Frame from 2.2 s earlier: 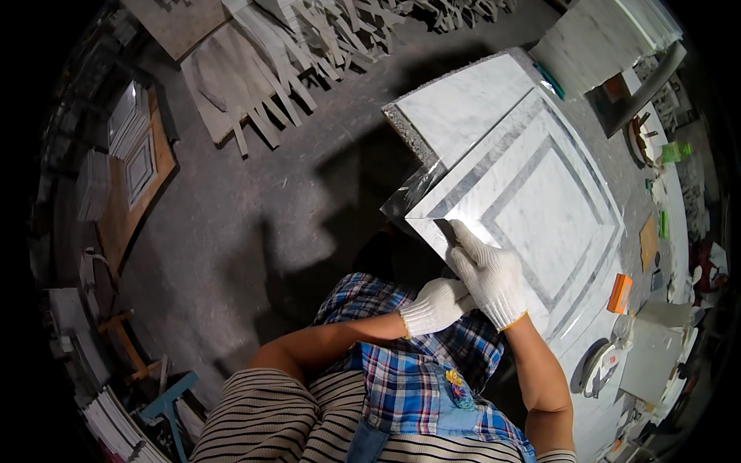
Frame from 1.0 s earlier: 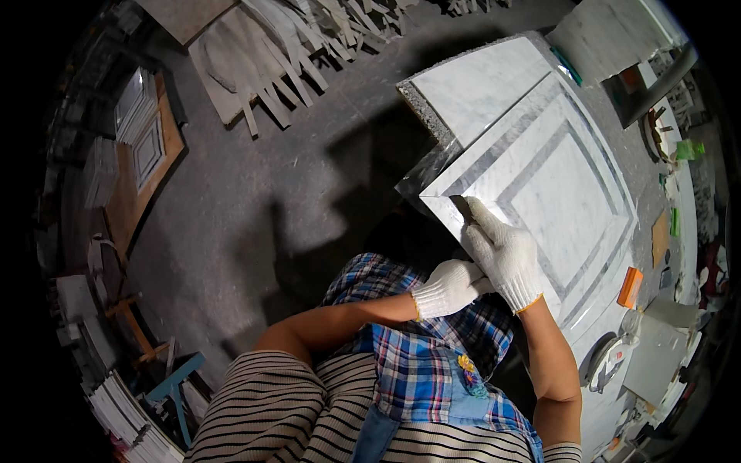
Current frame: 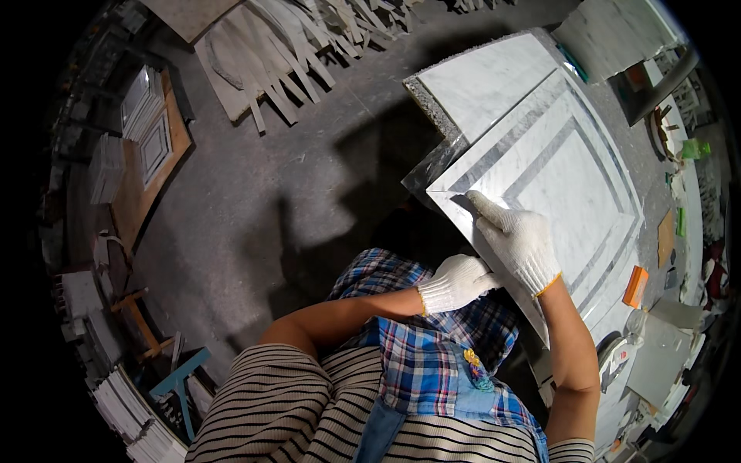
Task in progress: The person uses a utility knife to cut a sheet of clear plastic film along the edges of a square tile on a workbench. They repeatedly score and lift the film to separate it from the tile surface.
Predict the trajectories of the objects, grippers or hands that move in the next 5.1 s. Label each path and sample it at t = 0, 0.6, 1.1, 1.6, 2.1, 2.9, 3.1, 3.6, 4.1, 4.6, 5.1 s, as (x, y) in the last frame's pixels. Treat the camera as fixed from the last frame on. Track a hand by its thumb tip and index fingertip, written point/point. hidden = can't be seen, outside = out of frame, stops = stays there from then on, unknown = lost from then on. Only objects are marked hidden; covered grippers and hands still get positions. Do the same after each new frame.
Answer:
square marble tile with gray inlaid borders and clear film: (558, 190) (559, 190) (558, 189) (558, 189) (557, 189) (557, 188) (563, 199) (568, 214) (567, 214) (568, 212) (568, 207)
flat metal utility blade: (464, 204) (467, 201) (465, 198) (463, 196) (463, 197) (508, 206) (547, 235) (583, 352) (607, 379) (614, 370) (616, 373)
left hand: (498, 282)/(492, 284) (501, 281)/(487, 284) (502, 283)/(492, 282) (502, 280)/(488, 285) (499, 281)/(488, 284) (498, 280)/(484, 286) (491, 278)/(483, 283) (480, 261)/(476, 269) (480, 256)/(473, 265) (479, 257)/(474, 266) (486, 265)/(480, 274)
right hand: (483, 222)/(474, 196) (484, 225)/(480, 195) (482, 220)/(477, 192) (484, 220)/(478, 191) (483, 221)/(476, 193) (511, 234)/(519, 201) (541, 260)/(538, 246) (572, 366)/(573, 360) (601, 393)/(599, 392) (618, 375)/(618, 376) (604, 370)/(606, 370)

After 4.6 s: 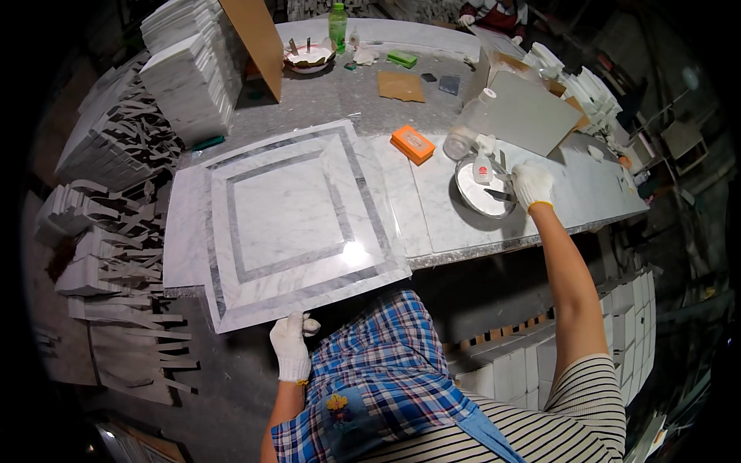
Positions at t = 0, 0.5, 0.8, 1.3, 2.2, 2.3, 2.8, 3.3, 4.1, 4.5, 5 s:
flat metal utility blade: (499, 194) (496, 190) (497, 182) (283, 299) (228, 312) (233, 318) (272, 318) (304, 339) (334, 339) (340, 337) (329, 344)
left hand: (294, 312)/(307, 316) (302, 309)/(313, 314) (306, 308)/(317, 315) (311, 305)/(324, 312) (316, 313)/(320, 317) (314, 319)/(311, 313) (308, 335)/(320, 336) (323, 341)/(327, 342) (321, 335)/(322, 339) (304, 323)/(319, 337) (350, 350)/(353, 328)
right hand: (516, 173)/(520, 172) (501, 192)/(504, 189) (514, 182)/(513, 176) (312, 289)/(312, 282) (253, 314)/(260, 303) (254, 325)/(258, 311) (291, 331)/(281, 311) (327, 354)/(312, 323) (344, 350)/(331, 317) (358, 348)/(350, 337) (348, 351)/(345, 348)

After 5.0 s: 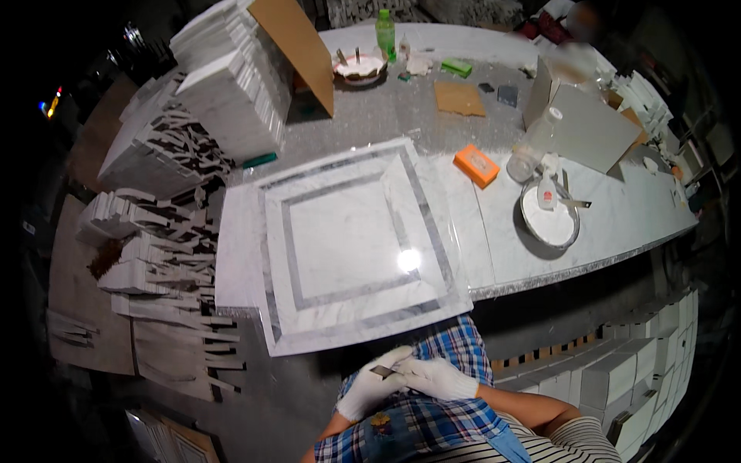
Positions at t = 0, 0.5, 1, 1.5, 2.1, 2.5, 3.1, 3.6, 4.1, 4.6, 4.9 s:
square marble tile with gray inlaid borders and clear film: (344, 236) (344, 236) (344, 236) (344, 236) (344, 236) (344, 236) (336, 240) (326, 246) (319, 252) (307, 263) (304, 267)
flat metal utility blade: (384, 372) (397, 373) (402, 371) (411, 361) (431, 363) (366, 340) (292, 332) (290, 333) (291, 336) (298, 311) (311, 314)
left hand: (404, 377)/(408, 354) (395, 360)/(407, 358) (398, 354)/(414, 355) (385, 352)/(400, 352) (375, 373)/(380, 365) (321, 350)/(324, 353) (320, 344)/(324, 342) (320, 344)/(325, 343) (317, 344)/(327, 343) (307, 340)/(308, 334) (272, 336)/(274, 346)
right hand: (402, 378)/(399, 374) (400, 385)/(396, 383) (405, 382)/(400, 376) (427, 369)/(424, 372) (434, 368)/(433, 363) (381, 342)/(381, 337) (310, 327)/(297, 322) (309, 332)/(296, 323) (309, 335)/(296, 326) (313, 321)/(297, 302) (329, 330)/(313, 305)

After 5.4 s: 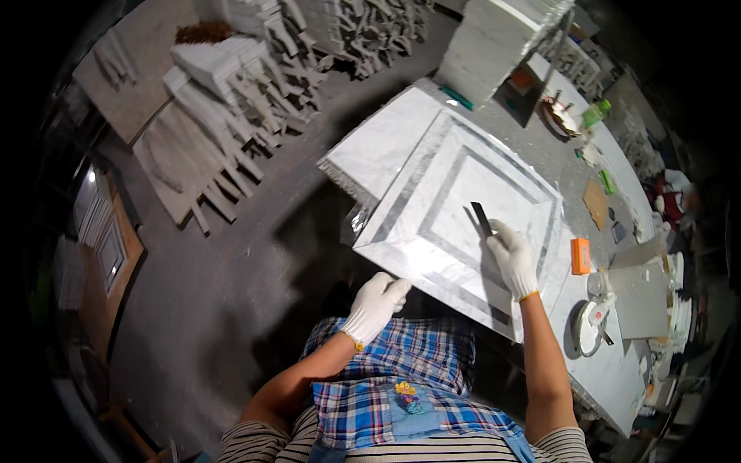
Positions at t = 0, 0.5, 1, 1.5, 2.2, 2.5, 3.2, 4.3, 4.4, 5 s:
flat metal utility blade: (482, 219) (547, 174) (539, 169) (554, 220) (557, 266) (540, 268) (435, 226) (411, 145) (412, 146) (410, 213)
left hand: (407, 282)/(404, 290) (400, 284)/(403, 297) (400, 280)/(405, 288) (374, 223)/(372, 231) (363, 199)/(355, 219) (364, 275)/(370, 296) (394, 338)/(382, 311) (401, 342)/(371, 326) (401, 342)/(372, 325) (394, 336)/(373, 315)
right hand: (493, 240)/(494, 224) (549, 185)/(554, 179) (546, 181)/(549, 179) (558, 222)/(561, 222) (557, 281)/(560, 281) (542, 282)/(544, 278) (445, 246)/(448, 241) (410, 161)/(419, 147) (410, 163)/(421, 148) (407, 240)/(420, 218)

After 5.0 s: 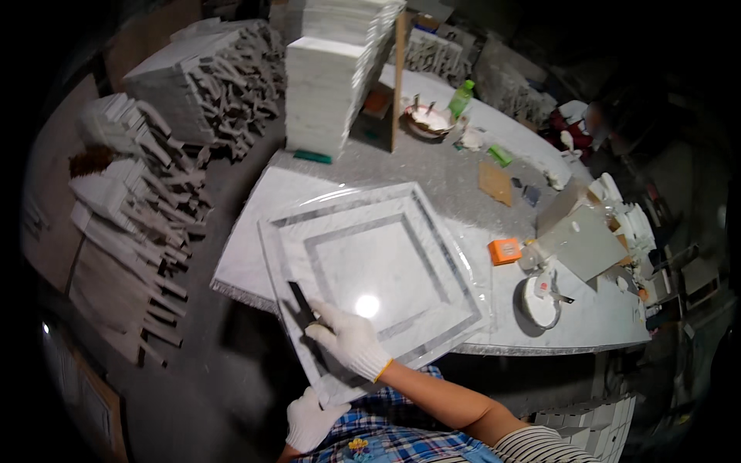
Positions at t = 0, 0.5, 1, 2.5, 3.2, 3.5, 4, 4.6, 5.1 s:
flat metal utility blade: (302, 301) (339, 278) (288, 240) (281, 232) (282, 232) (281, 235) (281, 237) stops
left hand: (349, 406)/(323, 395) (348, 407)/(324, 398) (355, 408)/(332, 405) stops
right hand: (310, 327)/(315, 300) (356, 290)/(358, 288) (297, 252)/(303, 247) (285, 245)/(293, 238) (287, 245)/(288, 232) (287, 248)/(290, 239) (288, 249)/(291, 243) (289, 250)/(288, 233) (291, 255)/(290, 238)

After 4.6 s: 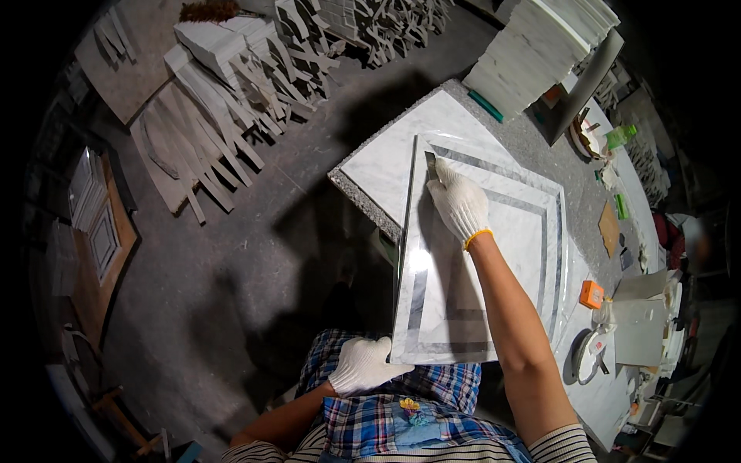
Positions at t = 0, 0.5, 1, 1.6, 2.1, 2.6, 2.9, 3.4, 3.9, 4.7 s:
flat metal utility blade: (432, 166) (431, 171) (432, 162) (435, 163) (431, 170) (432, 171) (431, 175) (430, 183) (429, 194) (426, 208)
right hand: (433, 182)/(438, 165) (434, 189)/(437, 171) (436, 177)/(437, 161) (439, 183)/(442, 159) (436, 187)/(439, 166) (436, 188)/(438, 166) (436, 195)/(438, 172) (435, 204)/(440, 180) (434, 213)/(435, 186) (431, 230)/(435, 203)

